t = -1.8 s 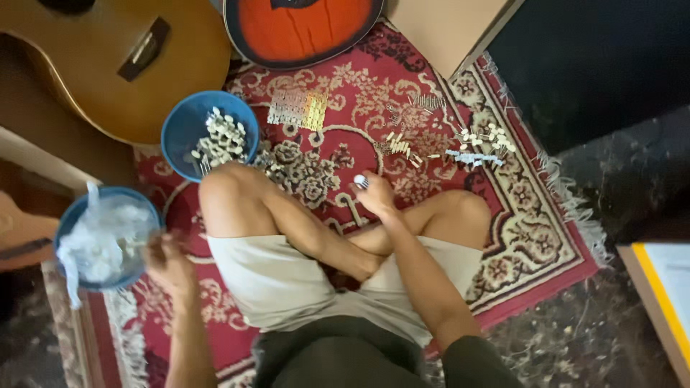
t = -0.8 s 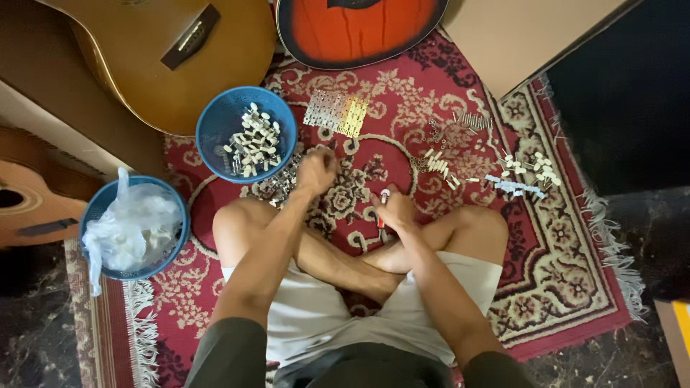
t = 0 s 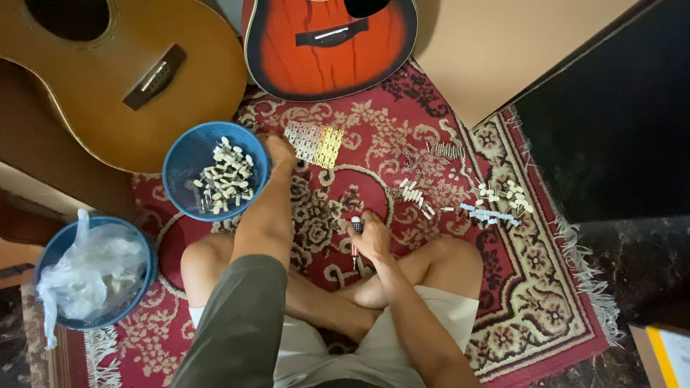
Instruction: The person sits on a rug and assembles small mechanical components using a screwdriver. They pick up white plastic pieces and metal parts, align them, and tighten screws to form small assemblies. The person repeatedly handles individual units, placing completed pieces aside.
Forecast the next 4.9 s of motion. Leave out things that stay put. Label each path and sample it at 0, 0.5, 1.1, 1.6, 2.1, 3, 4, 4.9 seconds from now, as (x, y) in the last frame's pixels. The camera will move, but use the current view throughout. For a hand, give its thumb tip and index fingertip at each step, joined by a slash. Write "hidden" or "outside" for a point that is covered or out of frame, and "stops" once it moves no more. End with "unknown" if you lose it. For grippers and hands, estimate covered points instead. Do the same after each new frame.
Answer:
flag-patterned screwdriver: (356, 239) (356, 238) (364, 251) stops
silver tuner mounting plate: (289, 136) (294, 117) (361, 251) (360, 247) (373, 255) (360, 254) (361, 240) (362, 249)
left hand: (282, 144)/(277, 144) (288, 124)/(281, 119) (343, 230)/(334, 212) (346, 228)/(340, 216) (348, 230)/(350, 222) (347, 226)/(347, 225) (340, 215)/(342, 218) (346, 223)/(352, 219)
right hand: (346, 226)/(361, 225) (345, 225)/(360, 224) (348, 242)/(346, 244) (350, 237)/(352, 225) (365, 228)/(371, 228) (366, 222)/(366, 217) (483, 185)/(498, 187) (356, 228)/(357, 221)

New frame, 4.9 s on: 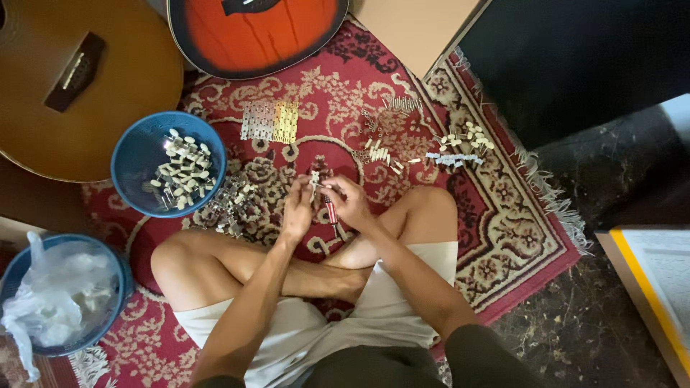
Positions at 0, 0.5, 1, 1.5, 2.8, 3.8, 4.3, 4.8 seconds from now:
right hand: (319, 188)/(319, 180) (324, 186)/(321, 178) (322, 186)/(320, 178) (321, 186)/(319, 177) (323, 185)/(322, 179) (322, 186)/(323, 183) (322, 185)/(324, 185) (359, 160)/(359, 159)

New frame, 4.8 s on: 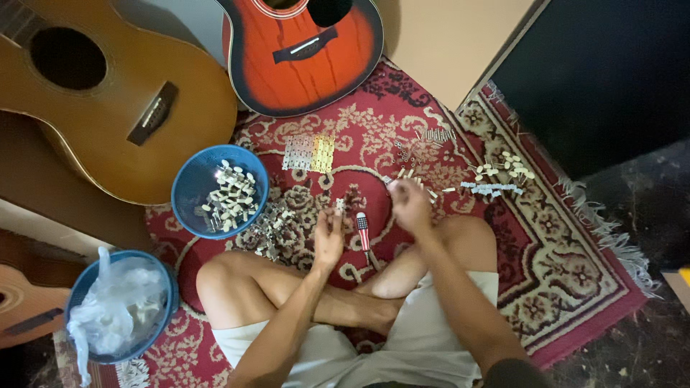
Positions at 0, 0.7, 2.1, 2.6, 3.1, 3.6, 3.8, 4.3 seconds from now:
silver tuner mounting plate: (339, 210) (341, 213) (354, 217) (354, 216) (357, 218) (360, 221) (359, 220) (351, 214)
left hand: (339, 212)/(342, 211) (341, 212)/(345, 217) (351, 219)/(354, 220) (353, 220)/(358, 217) (355, 221)/(359, 220) (356, 227)/(361, 225) (357, 228)/(362, 226) (345, 216)/(351, 217)
right hand: (392, 191)/(391, 190) (480, 163)/(483, 162) (360, 222)/(359, 216) (359, 220)/(362, 219) (360, 221)/(361, 217) (360, 222)/(359, 210) (363, 222)/(362, 211) (372, 212)/(366, 221)

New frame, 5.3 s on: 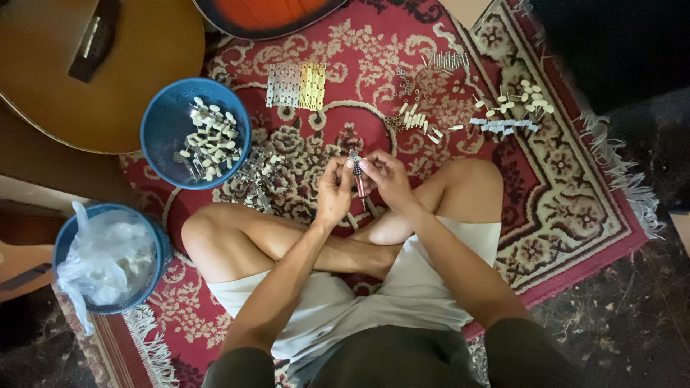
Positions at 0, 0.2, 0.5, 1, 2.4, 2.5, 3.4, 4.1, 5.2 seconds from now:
silver tuner mounting plate: (353, 161) (352, 159) (341, 156) (334, 155) (331, 154) (332, 154) (331, 154) (333, 154) (338, 151)
tuning peg with white knob: (361, 162) (360, 160) (354, 157) (345, 154) (341, 148) (343, 149) (343, 154) (345, 155) (350, 152)
left hand: (352, 161)/(358, 163) (350, 164)/(356, 165) (343, 161)/(349, 163) (336, 161)/(343, 165) (325, 156)/(331, 153) (326, 155)/(331, 152) (332, 155)/(334, 156) (334, 155)/(337, 157) (337, 154)/(341, 159)
right hand: (362, 162)/(361, 163) (360, 164)/(361, 164) (370, 151)/(368, 154) (425, 102)/(426, 100) (397, 120)/(392, 118) (369, 139)/(367, 135) (484, 101)/(488, 103) (455, 100)/(457, 92) (441, 133)/(442, 127)

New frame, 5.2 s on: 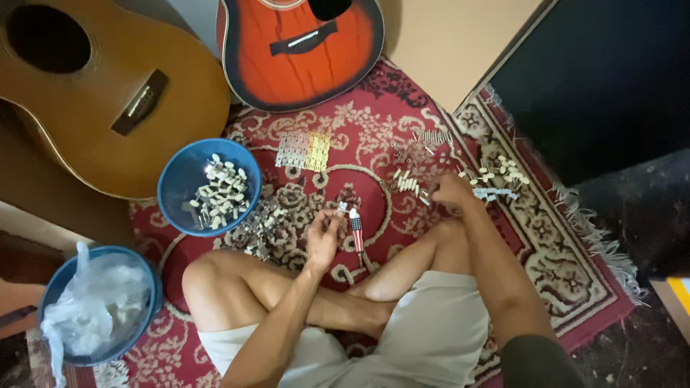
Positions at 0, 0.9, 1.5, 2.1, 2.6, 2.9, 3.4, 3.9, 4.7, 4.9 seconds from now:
silver tuner mounting plate: (341, 211) (344, 212) (347, 216) (350, 219) (351, 219) (352, 219) (345, 214) (318, 207) (326, 211) (328, 211)
tuning peg with white knob: (351, 212) (353, 215) (356, 220) (359, 219) (361, 220) (362, 220) (355, 215) (328, 203) (337, 209) (339, 210)
left hand: (340, 214)/(343, 218) (341, 215)/(342, 217) (346, 219)/(346, 221) (348, 223)/(350, 222) (352, 222)/(352, 227) (351, 225)/(352, 227) (345, 220)/(345, 224) (316, 210)/(314, 214) (325, 216)/(326, 220) (328, 217)/(330, 221)
right hand: (433, 201)/(433, 195) (371, 211)/(365, 208) (358, 221)/(353, 213) (354, 222)/(352, 211) (350, 223)/(353, 216) (349, 223)/(351, 215) (391, 189)/(384, 181) (394, 169)/(392, 160) (366, 221)/(367, 215) (366, 219)/(368, 215)

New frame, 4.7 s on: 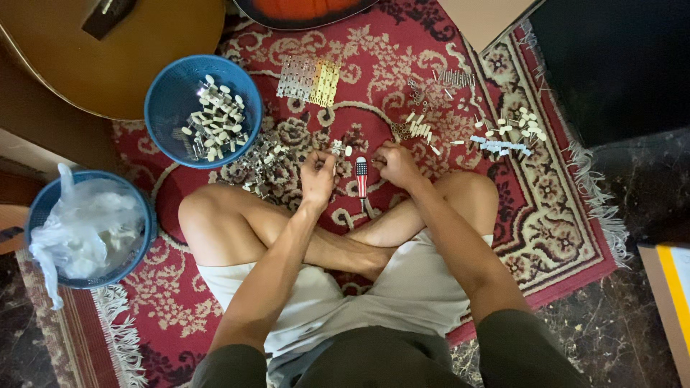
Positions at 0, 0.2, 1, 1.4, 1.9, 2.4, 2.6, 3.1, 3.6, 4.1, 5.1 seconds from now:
silver tuner mounting plate: (335, 152) (338, 153) (354, 157) (355, 158) (357, 162) (358, 161) (358, 161) (348, 157) (350, 154) (355, 159) (356, 163)
tuning peg with white knob: (347, 151) (350, 153) hidden hidden hidden hidden hidden (359, 156) (361, 155) hidden hidden
left hand: (333, 158)/(334, 162) (337, 159)/(338, 163) (352, 163)/(353, 165) (351, 165)/(353, 167) (353, 167)/(355, 168) (356, 168)/(356, 169) (354, 166)/(355, 169) (347, 161)/(347, 166) (348, 162)/(348, 167) (353, 165)/(352, 167) (354, 169)/(354, 172)
right hand: (374, 166)/(375, 160) (374, 164)/(376, 160) (367, 159)/(364, 154) (361, 162)/(358, 159) (364, 162)/(365, 158) (362, 163)/(363, 158) (365, 158)/(365, 154) (378, 166)/(379, 163) (374, 154)/(376, 150) (368, 161)/(367, 156) (365, 163)/(361, 162)

